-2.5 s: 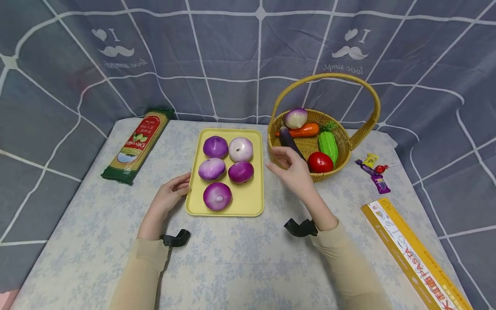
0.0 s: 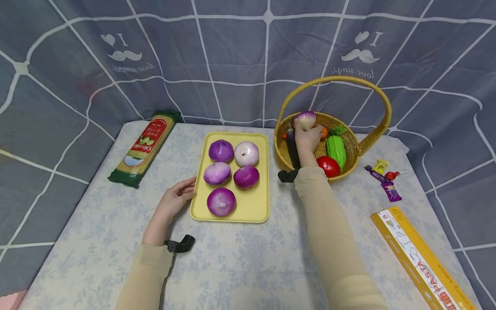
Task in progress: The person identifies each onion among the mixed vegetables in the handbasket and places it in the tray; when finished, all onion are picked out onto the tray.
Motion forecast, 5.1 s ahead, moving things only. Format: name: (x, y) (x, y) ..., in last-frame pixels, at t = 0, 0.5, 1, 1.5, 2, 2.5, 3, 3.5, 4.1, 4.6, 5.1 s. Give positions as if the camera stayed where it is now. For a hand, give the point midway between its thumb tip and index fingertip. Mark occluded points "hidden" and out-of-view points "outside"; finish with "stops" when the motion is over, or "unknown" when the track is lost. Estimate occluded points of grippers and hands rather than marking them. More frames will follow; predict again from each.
purple and white onion: (305, 121) (306, 122) (304, 121) (306, 124) (290, 150) (263, 187) (254, 200) (252, 199) (255, 203) (257, 201) (254, 197)
right hand: (304, 122) (306, 119) (303, 120) (304, 122) (290, 149) (262, 185) (251, 198) (251, 197) (251, 197) (251, 199) (249, 193)

